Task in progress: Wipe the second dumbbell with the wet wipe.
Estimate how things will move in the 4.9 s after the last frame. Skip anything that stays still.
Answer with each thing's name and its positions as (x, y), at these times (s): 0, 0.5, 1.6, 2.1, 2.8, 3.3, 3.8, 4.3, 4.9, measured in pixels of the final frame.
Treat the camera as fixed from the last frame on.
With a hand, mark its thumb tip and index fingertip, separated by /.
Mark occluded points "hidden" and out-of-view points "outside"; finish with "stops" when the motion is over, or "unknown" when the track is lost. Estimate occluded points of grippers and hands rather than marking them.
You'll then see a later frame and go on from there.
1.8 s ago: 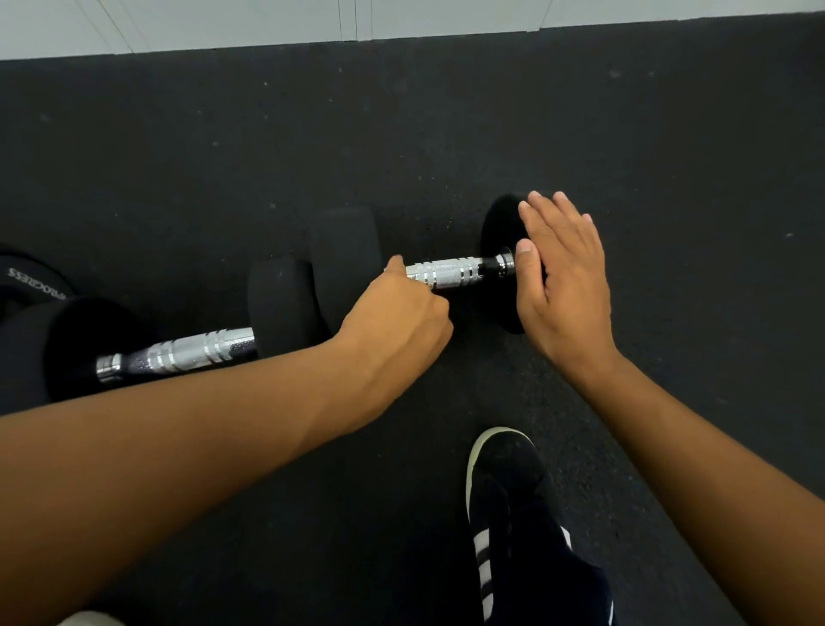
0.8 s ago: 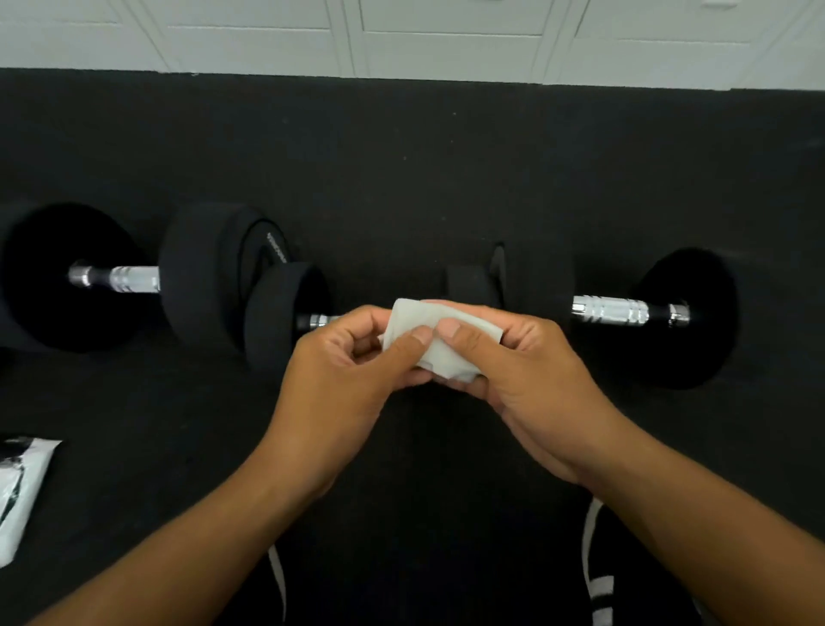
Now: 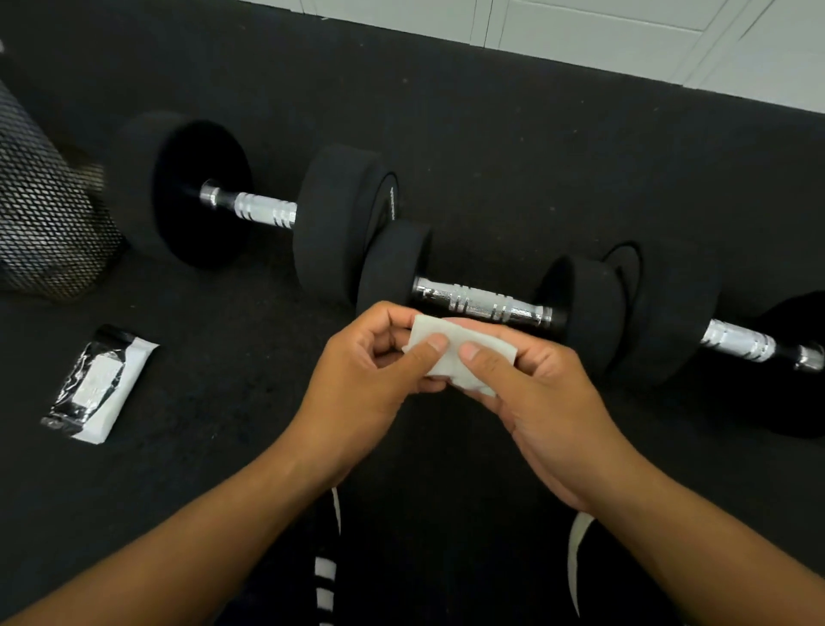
white wet wipe: (459, 352) (444, 344) (447, 276) (452, 275) hidden hidden hidden hidden hidden
left hand: (436, 346)/(437, 332) (413, 335)/(416, 321) (399, 346)/(399, 263) (396, 332)/(397, 255) (395, 325)/(399, 253) (396, 325)/(399, 251) (393, 322)/(399, 253) (379, 324)/(396, 252) (392, 324)/(400, 250)
right hand: (471, 353)/(446, 325) (459, 337)/(433, 313) (441, 343)/(437, 282) (441, 333)/(437, 275) (427, 314)/(431, 252) (444, 312)/(441, 255) (448, 320)/(446, 263) (457, 323)/(456, 266) (460, 321)/(462, 264)

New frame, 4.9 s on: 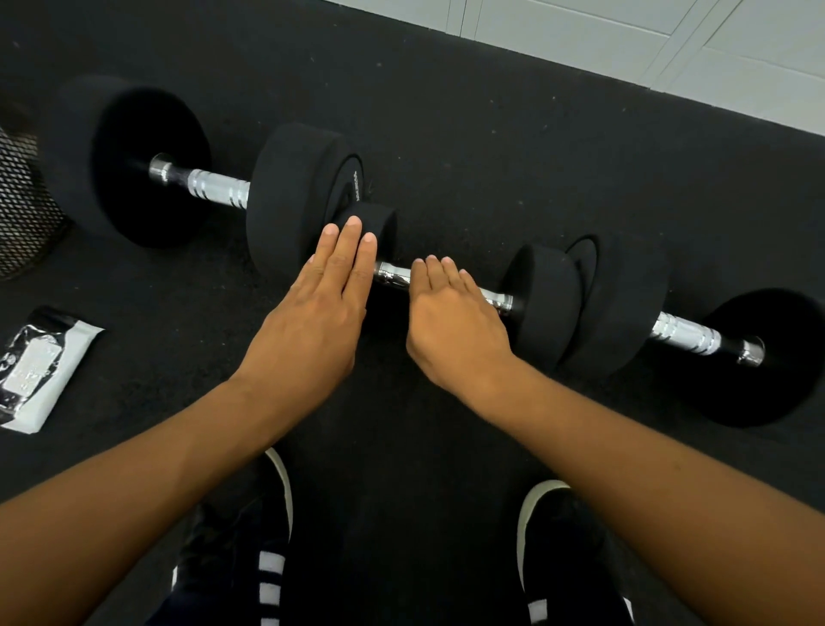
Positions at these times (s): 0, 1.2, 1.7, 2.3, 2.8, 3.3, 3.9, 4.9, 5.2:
white wet wipe: hidden (458, 294) (455, 289) (458, 358) (479, 239) hidden hidden (488, 287) (475, 281)
left hand: (349, 310)/(358, 234) (438, 288)/(450, 281) (443, 316)/(467, 272) (441, 363)/(456, 327) (469, 277)/(491, 234) (493, 305)/(489, 298) (492, 325)/(488, 293) (463, 353)/(496, 290) (479, 321)/(486, 290)
right hand: (421, 310)/(424, 252) (530, 304)/(541, 255) stops

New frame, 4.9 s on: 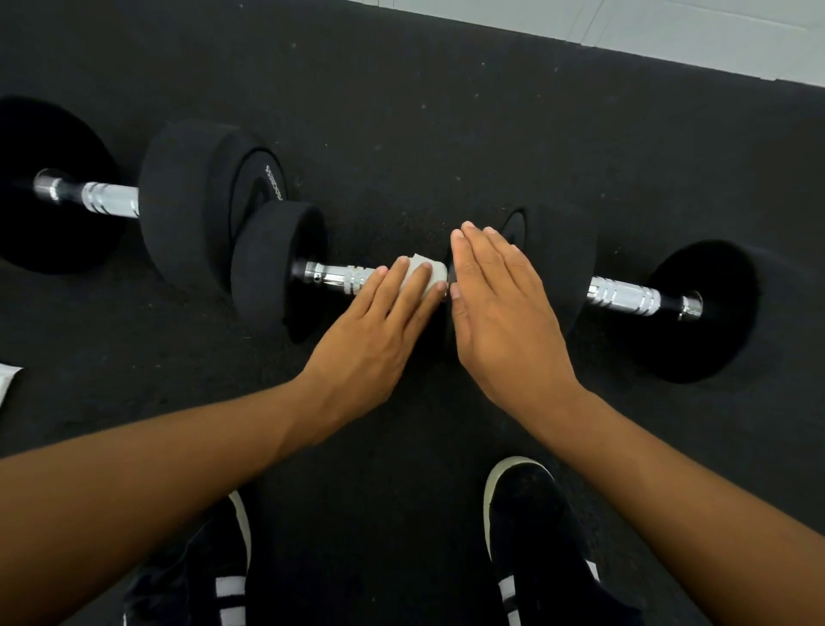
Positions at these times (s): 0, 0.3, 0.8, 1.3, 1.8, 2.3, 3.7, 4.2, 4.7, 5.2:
white wet wipe: (423, 274) (408, 269) (382, 262) (370, 287) (358, 316) (335, 345) (352, 311) (348, 312) (318, 310) (350, 307)
left hand: (406, 344)/(430, 276) (419, 309)/(424, 276) (407, 312)/(420, 261) (393, 283)/(395, 272) (327, 284)/(357, 294) (337, 337)/(337, 317) (279, 321)/(274, 240) (274, 319)/(272, 237) (277, 318)/(273, 238) (281, 322)/(275, 242)
right hand: (461, 283)/(469, 233) (461, 286)/(468, 233) (460, 283)/(467, 232) (461, 286)/(467, 234) (436, 307)/(439, 247) (348, 349)/(335, 336) (343, 315)/(346, 302) (334, 324)/(337, 304) (304, 317)/(286, 299) (348, 315)/(345, 298)

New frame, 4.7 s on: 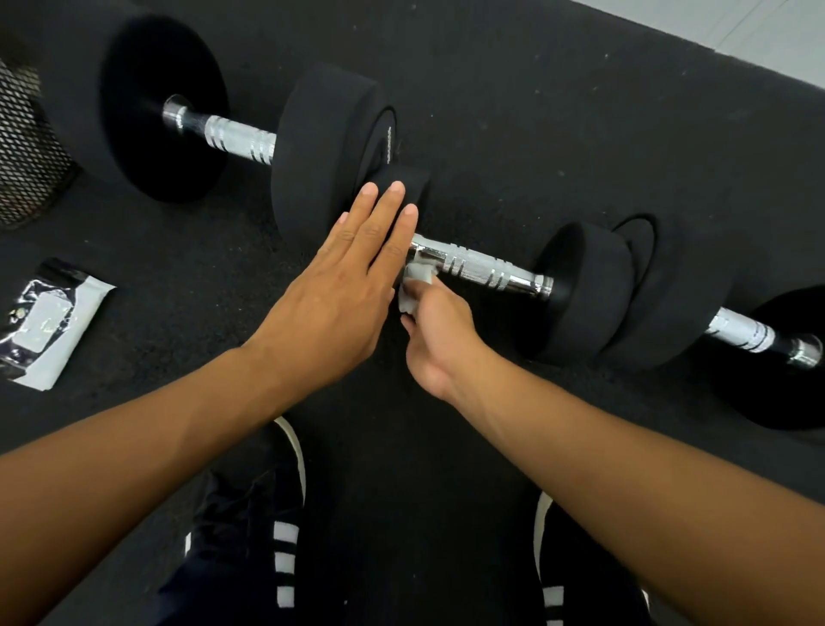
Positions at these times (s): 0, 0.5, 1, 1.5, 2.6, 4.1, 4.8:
white wet wipe: (416, 283) (442, 285) (466, 327) (453, 318) (503, 313) (440, 226) (448, 252)
right hand: (399, 287)/(389, 266) (441, 293)/(435, 275) (461, 338)/(469, 324) (453, 335)/(457, 318) (499, 342)/(509, 304) (433, 269)/(439, 232) (465, 263)/(456, 231)

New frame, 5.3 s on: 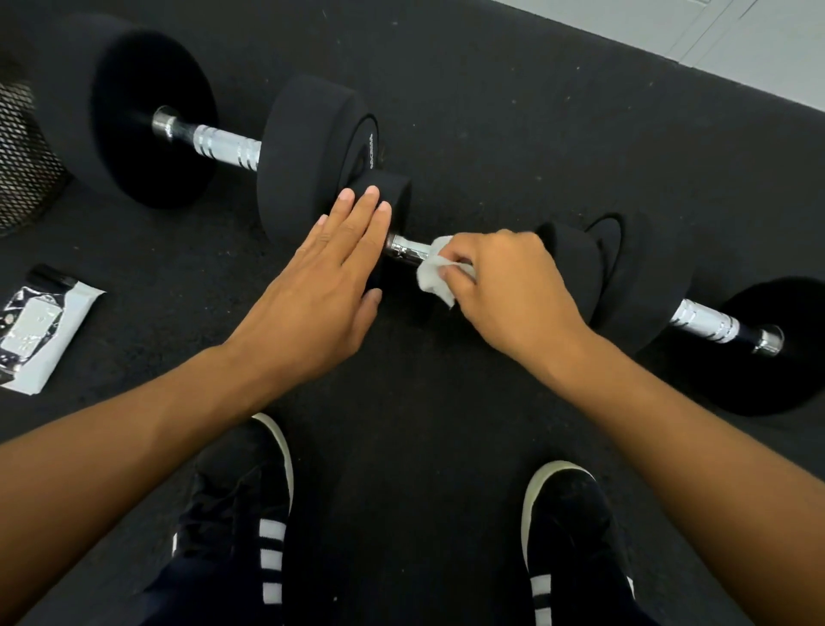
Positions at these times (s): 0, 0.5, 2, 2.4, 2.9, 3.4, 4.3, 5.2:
white wet wipe: (441, 270) (438, 269) (485, 280) (477, 274) (447, 247) (424, 237) (508, 298) (497, 265)
left hand: (372, 291)/(378, 202) (416, 277)/(416, 267) (467, 293)/(494, 251) (468, 270)/(475, 224) (496, 308)/(526, 252) (484, 286)/(502, 251) (511, 273)/(511, 256) (468, 261)/(455, 227)
right hand: (448, 262)/(446, 263) (453, 287)/(453, 260) (541, 284)/(558, 230) stops

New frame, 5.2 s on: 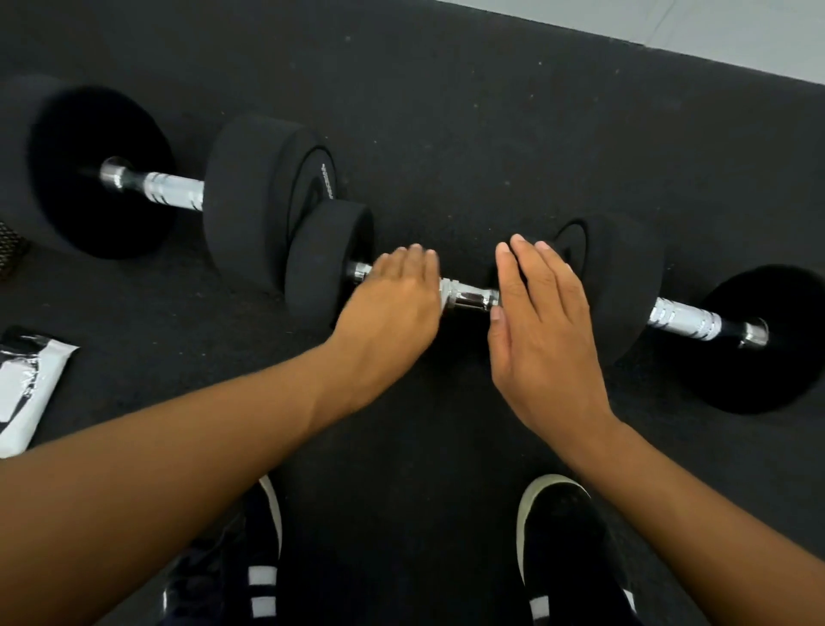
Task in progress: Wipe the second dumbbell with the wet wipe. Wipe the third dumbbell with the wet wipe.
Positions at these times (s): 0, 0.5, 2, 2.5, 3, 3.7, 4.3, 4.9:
white wet wipe: (464, 286) (456, 268) (289, 337) (77, 304) (51, 242) (86, 191) (114, 191) (117, 166)
left hand: (431, 288)/(419, 250) (469, 325)/(501, 266) (265, 347)/(254, 317) (28, 302)/(61, 276) (23, 245)/outside (33, 232)/(12, 185) (21, 225)/outside (54, 230)/outside
right hand: (504, 306)/(516, 244) (506, 305)/(517, 246) (319, 335)/(299, 301) (79, 284)/(46, 274) (72, 242)/(41, 227) (97, 173)/(81, 159) (136, 238)/(114, 167) (119, 219)/(133, 166)

